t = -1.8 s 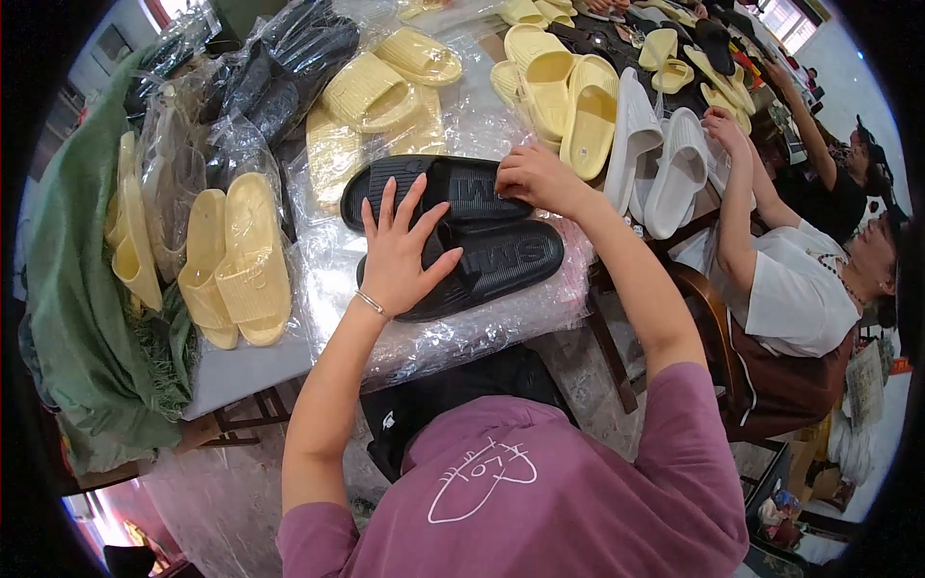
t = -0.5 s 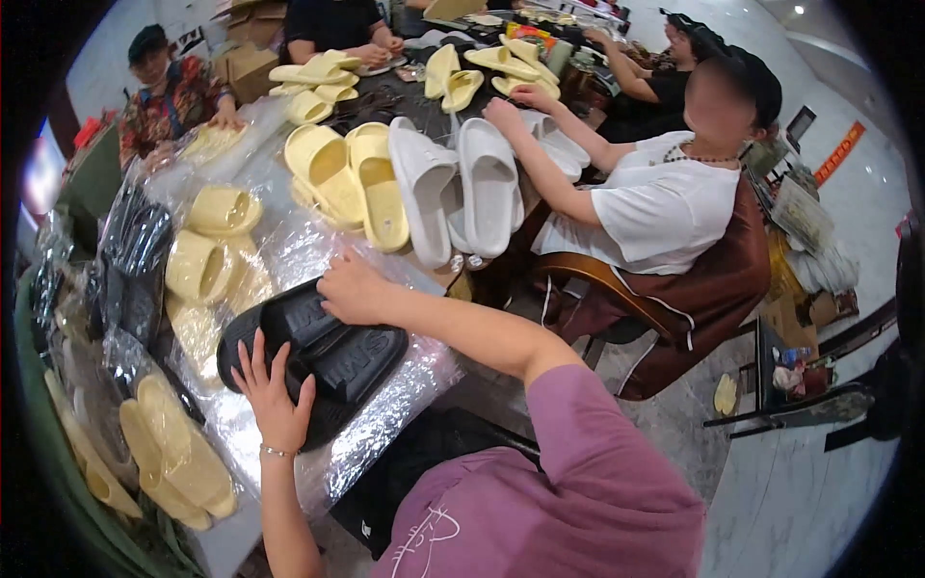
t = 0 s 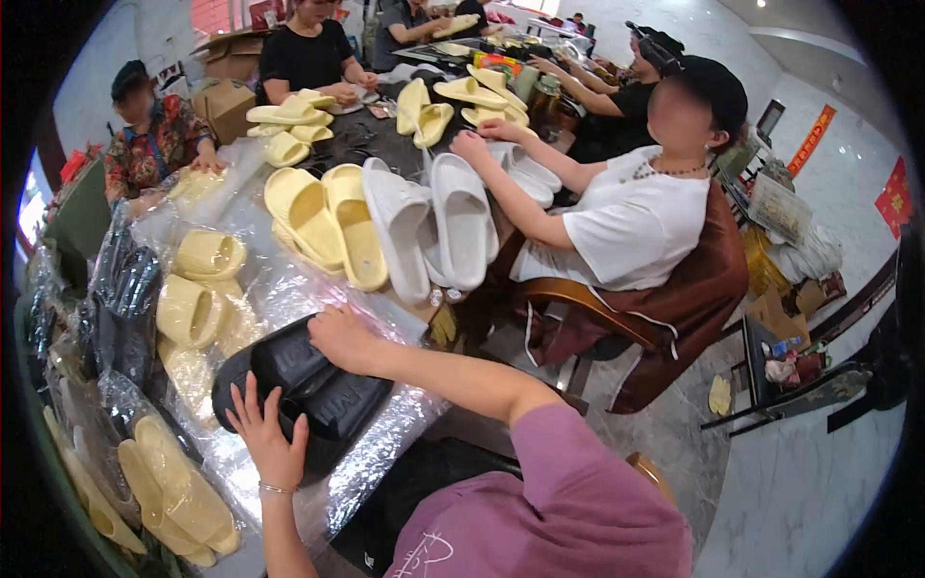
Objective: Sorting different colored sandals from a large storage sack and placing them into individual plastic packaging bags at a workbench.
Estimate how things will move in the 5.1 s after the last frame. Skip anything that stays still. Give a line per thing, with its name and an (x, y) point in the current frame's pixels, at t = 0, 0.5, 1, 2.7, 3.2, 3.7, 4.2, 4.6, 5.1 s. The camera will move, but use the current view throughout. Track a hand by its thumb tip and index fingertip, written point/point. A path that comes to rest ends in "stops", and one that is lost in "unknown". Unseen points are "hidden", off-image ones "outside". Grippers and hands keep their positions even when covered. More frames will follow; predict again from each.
pair of yellow sandals: (173, 491) (173, 491) (173, 491) (173, 491) (173, 491) (184, 544) (268, 417) (289, 415) (289, 415)
clear plastic bag: (168, 477) (168, 477) (168, 477) (168, 477) (168, 477) (171, 524) (275, 412) (300, 415) (311, 412)
left hand: (302, 417)/(276, 392) (304, 414)/(282, 388) (308, 411)/(282, 383) outside unknown
right hand: (317, 343)/(322, 336) (453, 294)/(458, 295) (423, 332)/(421, 318) (310, 249)/(298, 222) (176, 414)/(191, 396) (129, 483)/(133, 498) (342, 382)/(317, 384) (415, 367)/(416, 334) (323, 386)/(326, 350)

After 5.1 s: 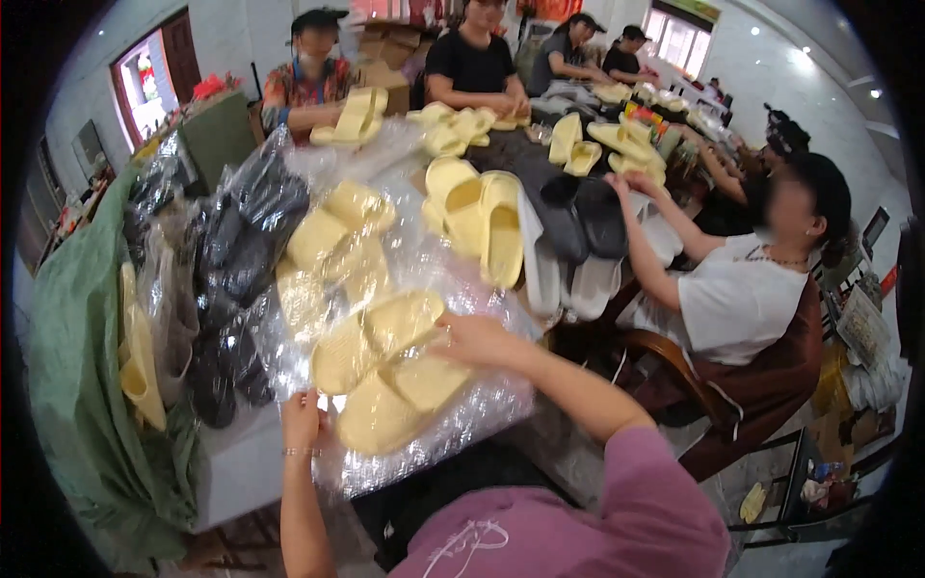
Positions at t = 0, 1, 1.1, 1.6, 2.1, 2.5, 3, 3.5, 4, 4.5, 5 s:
pair of yellow sandals: (387, 371) (371, 373) (367, 372) (518, 323) (420, 364) (553, 292) (383, 393) (450, 345) (445, 340) (455, 345) (394, 385)
clear plastic bag: (405, 376) (391, 379) (387, 378) (426, 363) (404, 374) (393, 376) (397, 374) (376, 380) (390, 380) stops
left hand: (312, 391)/(314, 396) (296, 385)/(301, 394) (290, 384)/(298, 393) (281, 371)/(285, 374) (300, 374)/(310, 386) (282, 382)/(278, 382) (353, 426)/(341, 394) (360, 478)/(344, 439) (341, 486)/(344, 469) (360, 413)/(336, 383) (353, 418)/(329, 382)
right hand: (430, 355)/(440, 327) (384, 386)/(369, 364) (373, 380)/(366, 367) (524, 333)/(525, 320) (437, 364)/(434, 354) (584, 292)/(583, 268) (386, 395)/(389, 386) (447, 343)/(461, 331) (444, 341)/(457, 331) (468, 341)/(476, 332) (388, 395)/(394, 379)

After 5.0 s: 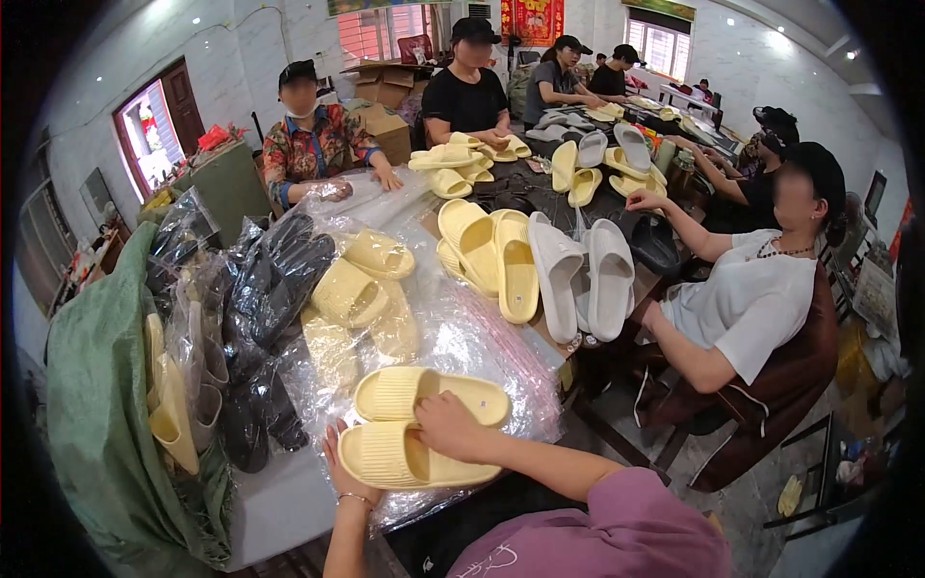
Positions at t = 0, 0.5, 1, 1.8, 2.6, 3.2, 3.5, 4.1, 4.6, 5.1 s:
left hand: (383, 459)/(358, 427) (317, 455)/(318, 438) (411, 427)/(382, 390) (419, 436)/(394, 397) stops
right hand: (417, 435)/(421, 420) (414, 444)/(410, 431) (482, 362)/(482, 356) (457, 387)/(457, 383) (460, 389)/(454, 387) (457, 389)/(454, 386) (460, 390)/(455, 387) (459, 394)/(460, 388) (578, 347)/(577, 350) (567, 347)/(574, 349)

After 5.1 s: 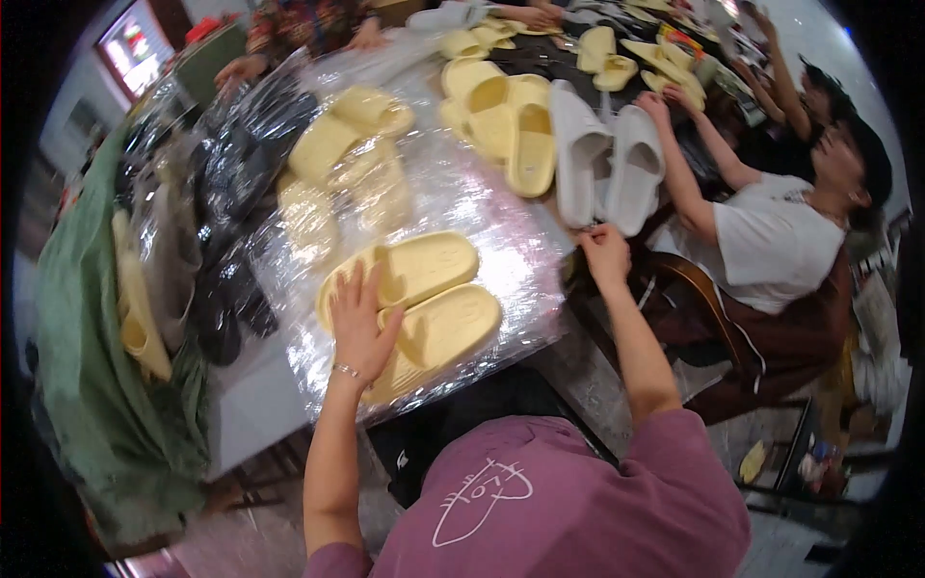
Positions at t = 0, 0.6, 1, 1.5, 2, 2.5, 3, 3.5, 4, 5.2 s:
pair of yellow sandals: (409, 311) (434, 266) (619, 100) (613, 106) (613, 118) stops
pair of black sandals: (253, 147) (253, 147) (253, 147) (253, 147) (273, 138) (267, 126) (325, 146) (375, 290) (375, 290) (416, 290)
clear plastic bag: (253, 144) (253, 144) (253, 144) (253, 144) (272, 136) (273, 118) (325, 176) (384, 300) (397, 302) (390, 320)
left hand: (394, 312)/(374, 266) (334, 346)/(320, 319) (336, 350)/(319, 322) (336, 332)/(314, 307) (275, 164)/(286, 161) (247, 155)/(256, 146) (214, 112)/(232, 109) (315, 176)/(308, 139) (329, 347)/(299, 318) (381, 344)/(335, 313)
right hand: (586, 235)/(593, 239) (455, 265)/(454, 251) (629, 102)/(638, 107) (605, 108)/(620, 100) (633, 17)/outside (422, 342)/(402, 298) (465, 230)/(439, 223) (516, 287)/(523, 244) (428, 256)/(412, 248) (429, 275)/(427, 260)

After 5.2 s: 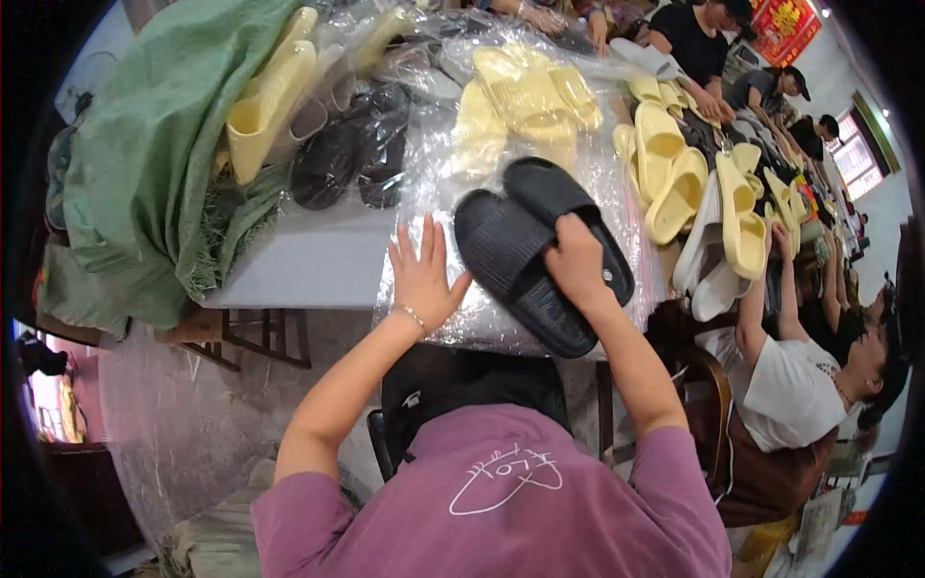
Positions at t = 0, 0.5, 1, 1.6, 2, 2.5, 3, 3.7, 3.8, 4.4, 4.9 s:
pair of black sandals: (542, 253) (554, 248) (563, 249) (563, 249) (563, 249) (554, 250) (541, 246) (527, 257) (521, 271) (542, 267) (557, 264)
clear plastic bag: (484, 267) (487, 257) (491, 268) (492, 258) (482, 261) (513, 260) stops
left hand: (467, 282)/(441, 232) (428, 168)/(416, 159) (383, 234)/(374, 215) (383, 263)/(380, 278) (371, 276)/(367, 283) (420, 256)/(428, 222) (437, 250)/(432, 200) unknown
right hand: (551, 249)/(559, 236) (551, 251)/(562, 232) (543, 204)/(553, 201) (409, 152)/(418, 150) (439, 165)/(442, 142) (557, 263)/(582, 239) (539, 254)/(541, 236) (520, 265)/(525, 237) (516, 276)/(518, 250) (548, 274)/(549, 250) (574, 276)/(576, 252)

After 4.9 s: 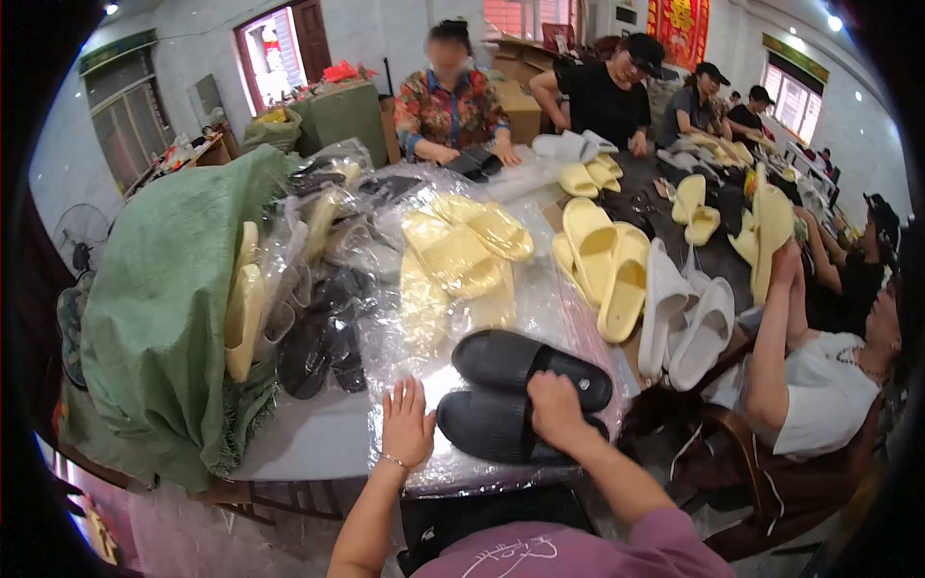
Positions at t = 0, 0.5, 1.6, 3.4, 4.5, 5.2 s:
pair of black sandals: (523, 396) (687, 252) (680, 280) stops
pair of yellow sandals: (465, 243) (465, 243) (448, 248) (463, 391) (458, 413) (532, 372)
clear plastic bag: (462, 238) (462, 238) (445, 246) (481, 395) (466, 402) (461, 396)
left hand: (431, 415)/(415, 384) (428, 418)/(411, 387) (435, 417)/(429, 388) (387, 380)/(401, 383) (436, 442)/(434, 413) (417, 361)/(403, 328)
right hand: (540, 402)/(535, 382) (694, 246)/(706, 254) (456, 266)/(446, 234) (502, 382)/(479, 365) (472, 415)/(466, 396) (550, 377)/(547, 355)

